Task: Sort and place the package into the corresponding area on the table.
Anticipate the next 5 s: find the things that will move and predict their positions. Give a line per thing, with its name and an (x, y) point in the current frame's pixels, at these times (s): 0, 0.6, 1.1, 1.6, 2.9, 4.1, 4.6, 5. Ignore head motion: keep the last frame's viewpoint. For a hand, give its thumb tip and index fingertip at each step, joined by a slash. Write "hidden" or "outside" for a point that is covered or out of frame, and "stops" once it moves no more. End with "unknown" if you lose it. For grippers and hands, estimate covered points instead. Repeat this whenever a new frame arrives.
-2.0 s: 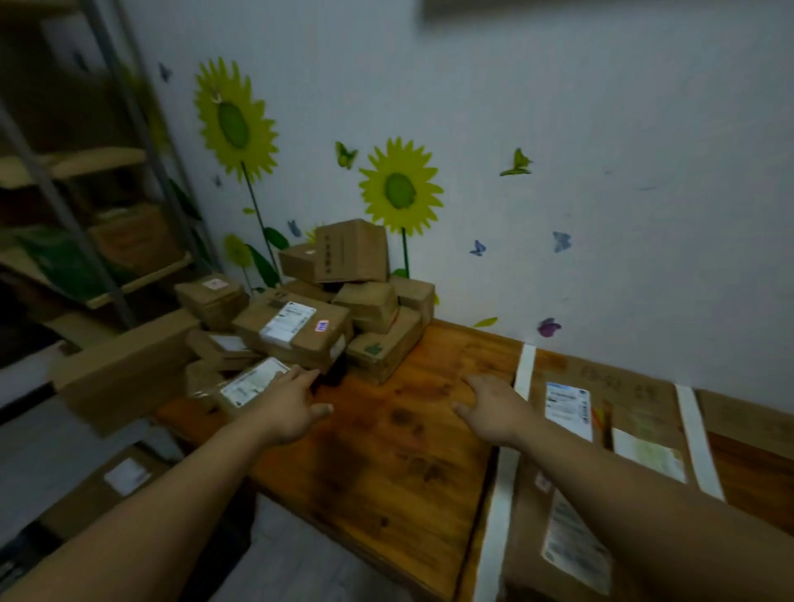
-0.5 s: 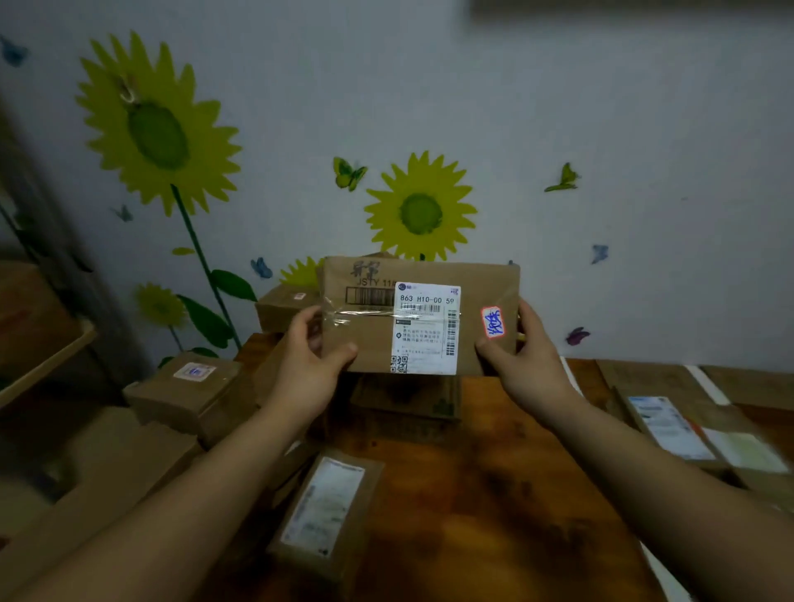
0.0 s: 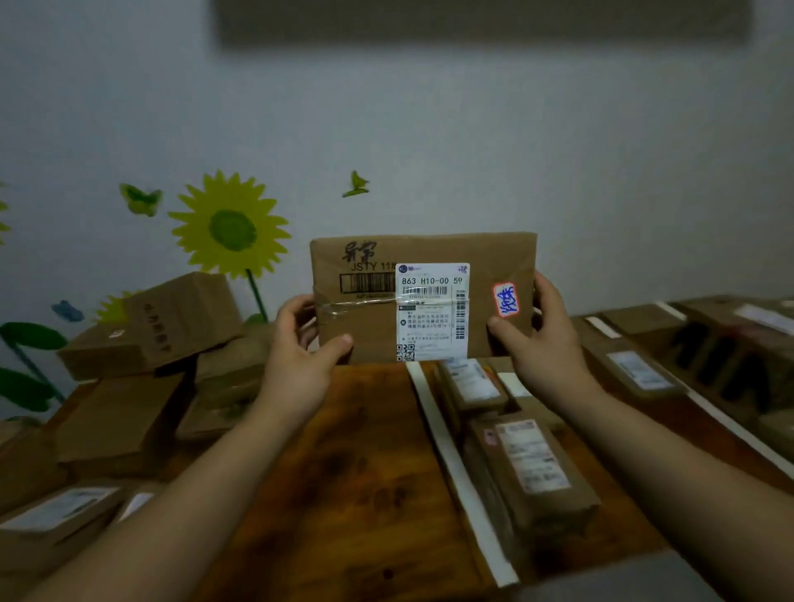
wide cardboard box with shipping label and red-edged sticker: (424, 298) outside outside outside outside hidden hidden hidden
left hand: (347, 335)/(318, 294) (715, 370)/(694, 326) outside outside outside (784, 333)/(724, 309) (538, 371)/(480, 355) (329, 441)/(267, 425)
right hand: (493, 317)/(514, 265) outside outside outside outside outside (580, 323)/(554, 308) (410, 353)/(388, 333)

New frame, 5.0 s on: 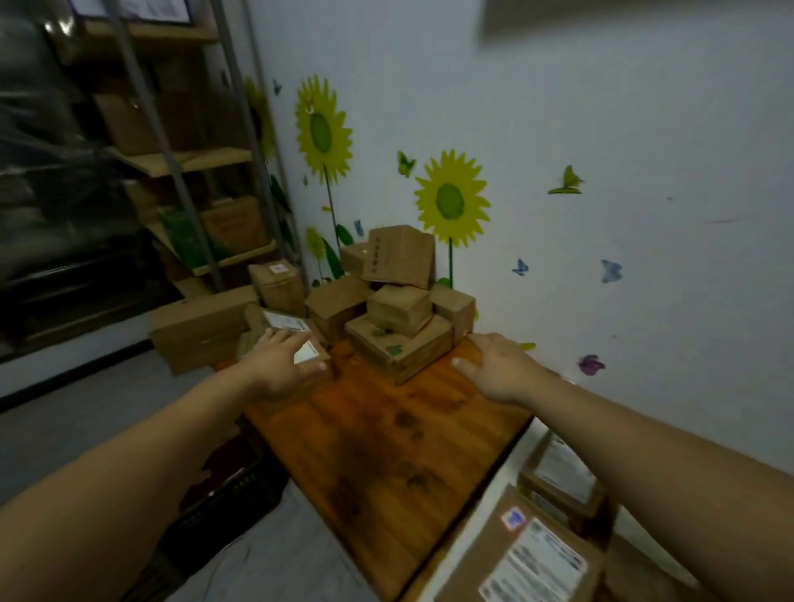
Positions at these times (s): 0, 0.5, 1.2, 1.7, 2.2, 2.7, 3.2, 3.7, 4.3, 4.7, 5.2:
flat cardboard mailer with label and handwriting: (283, 325) (283, 325) (285, 323) (276, 312) (281, 249) (333, 260) (401, 337) (495, 549) outside outside outside
left hand: (325, 361)/(313, 327) (212, 309)/(208, 292) (267, 309)/(266, 309) (248, 308)/(251, 297) (234, 269)/(242, 244) (265, 273)/(280, 253) (327, 319)/(345, 289) (420, 451)/(456, 435) outside outside outside
right hand: (448, 357)/(464, 334) (295, 321)/(318, 309) (267, 329)/(281, 328) (265, 320)/(286, 309) (259, 259)/(291, 235) (326, 281)/(354, 268) (375, 389)/(430, 387) outside outside outside outside

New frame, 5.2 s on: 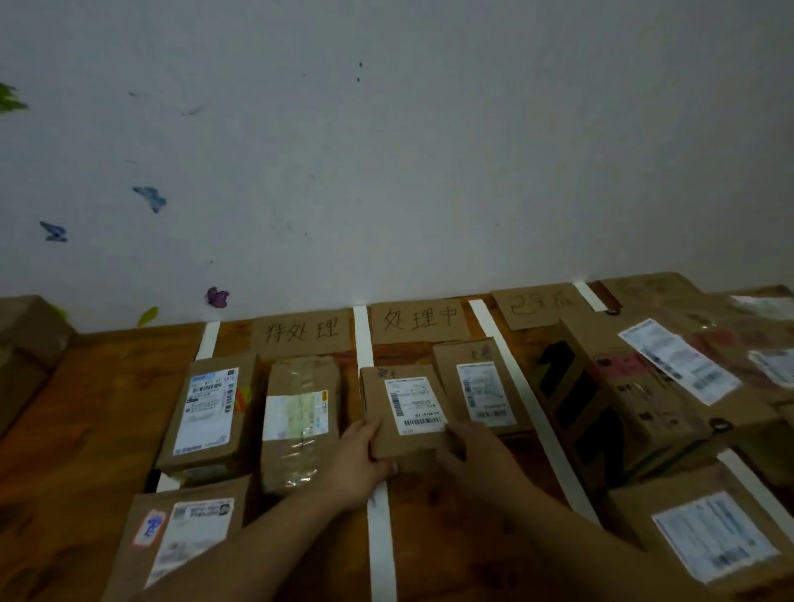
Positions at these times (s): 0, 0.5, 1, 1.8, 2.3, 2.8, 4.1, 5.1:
flat cardboard mailer with label and handwriting: (407, 411) (417, 402) (416, 399) (408, 393) stops
left hand: (399, 462)/(385, 412) (407, 450)/(391, 398) (399, 448)/(388, 402) (327, 415)/(304, 362) outside outside outside outside
right hand: (438, 447)/(445, 417) (445, 441)/(442, 412) (448, 443)/(455, 403) (390, 410)/(390, 362) outside outside outside outside

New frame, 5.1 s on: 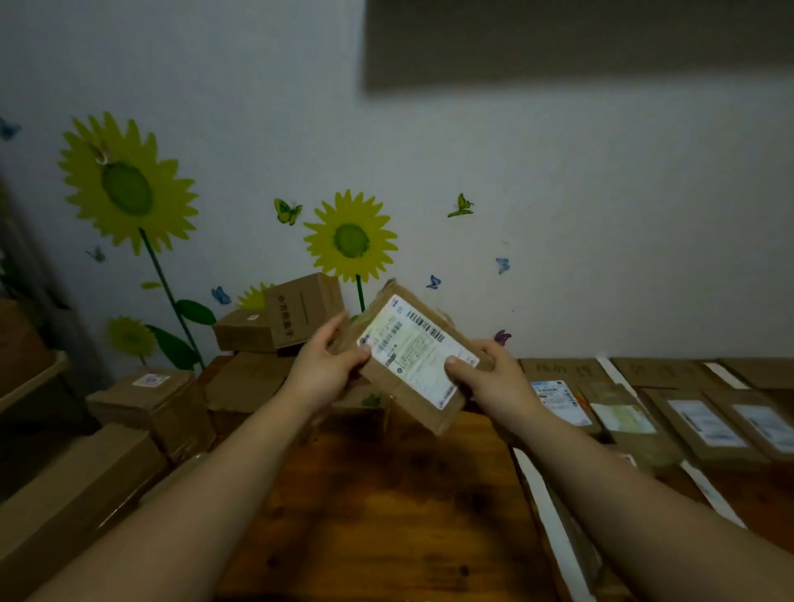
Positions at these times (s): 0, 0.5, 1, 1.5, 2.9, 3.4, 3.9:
small corrugated box with large shipping label: (413, 355) (380, 309) (402, 305) (690, 346) outside outside outside
left hand: (372, 348)/(349, 310) (356, 348)/(335, 292) (365, 342)/(354, 282) (621, 380)/(620, 300) outside outside outside
right hand: (446, 359)/(455, 341) (410, 339)/(419, 314) (434, 352)/(439, 314) (738, 400)/(716, 355) outside outside outside

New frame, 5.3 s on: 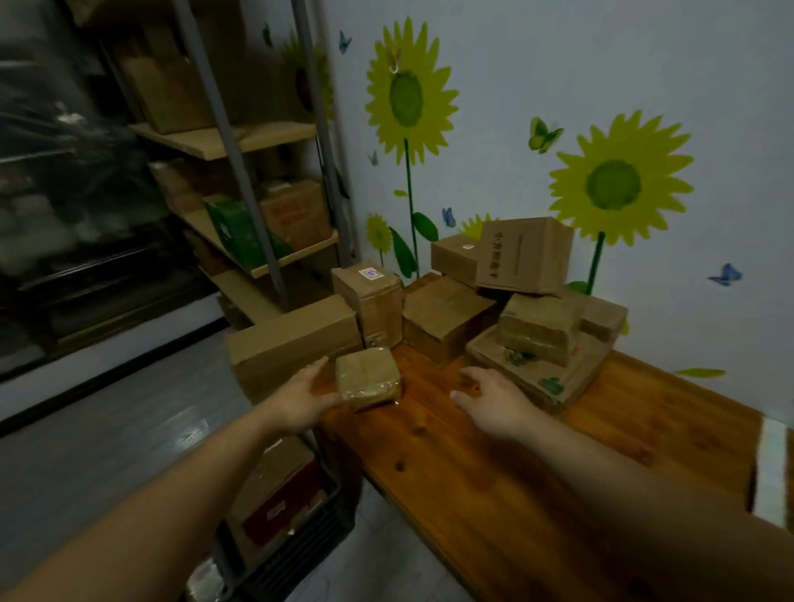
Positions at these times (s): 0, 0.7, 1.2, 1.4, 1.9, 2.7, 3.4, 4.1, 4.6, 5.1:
small square tape-wrapped parcel: (368, 377) (363, 370) (391, 332) (390, 311) (418, 294) hidden outside outside hidden hidden
left hand: (349, 393)/(326, 353) (351, 374)/(345, 377) (370, 315)/(382, 323) (372, 301)/(382, 313) (407, 321)/(416, 282) outside outside outside outside/(749, 565) (386, 385)/(379, 334)
right hand: (448, 387)/(457, 364) (372, 371)/(395, 358) (422, 321)/(428, 332) (413, 317)/(433, 304) (449, 340)/(496, 291) unknown

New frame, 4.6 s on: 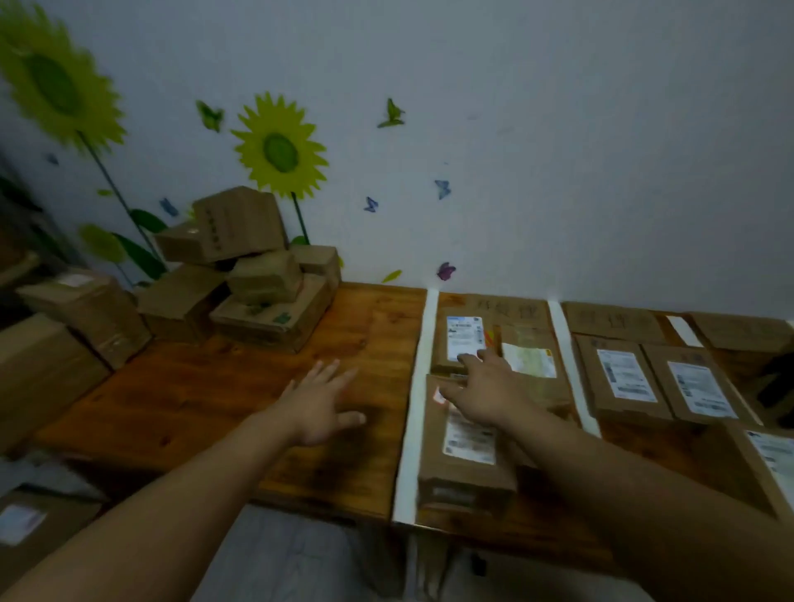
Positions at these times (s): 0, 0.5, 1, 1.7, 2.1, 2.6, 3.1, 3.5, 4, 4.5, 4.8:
long cardboard box with label and sticker: (43, 379) (43, 379) (43, 379) (52, 401) (112, 404) (239, 325) (296, 297) (340, 280) (520, 381) (685, 479) (703, 527)
left hand: (367, 411)/(356, 359) (72, 360)/(59, 322) outside outside (14, 381)/(32, 358) (142, 315)/(160, 316) (200, 309)/(215, 279) (228, 313)/(243, 257) (413, 411)/(431, 339) (637, 531)/(620, 434) (682, 558)/(661, 484)
right hand: (437, 383)/(455, 355) (206, 349)/(238, 323) (102, 341)/(128, 323) outside/(21, 355) (39, 372)/(76, 360) (186, 323)/(211, 292) (251, 304)/(269, 274) (302, 309)/(323, 274) (505, 457)/(572, 409) (771, 593)/outside outside

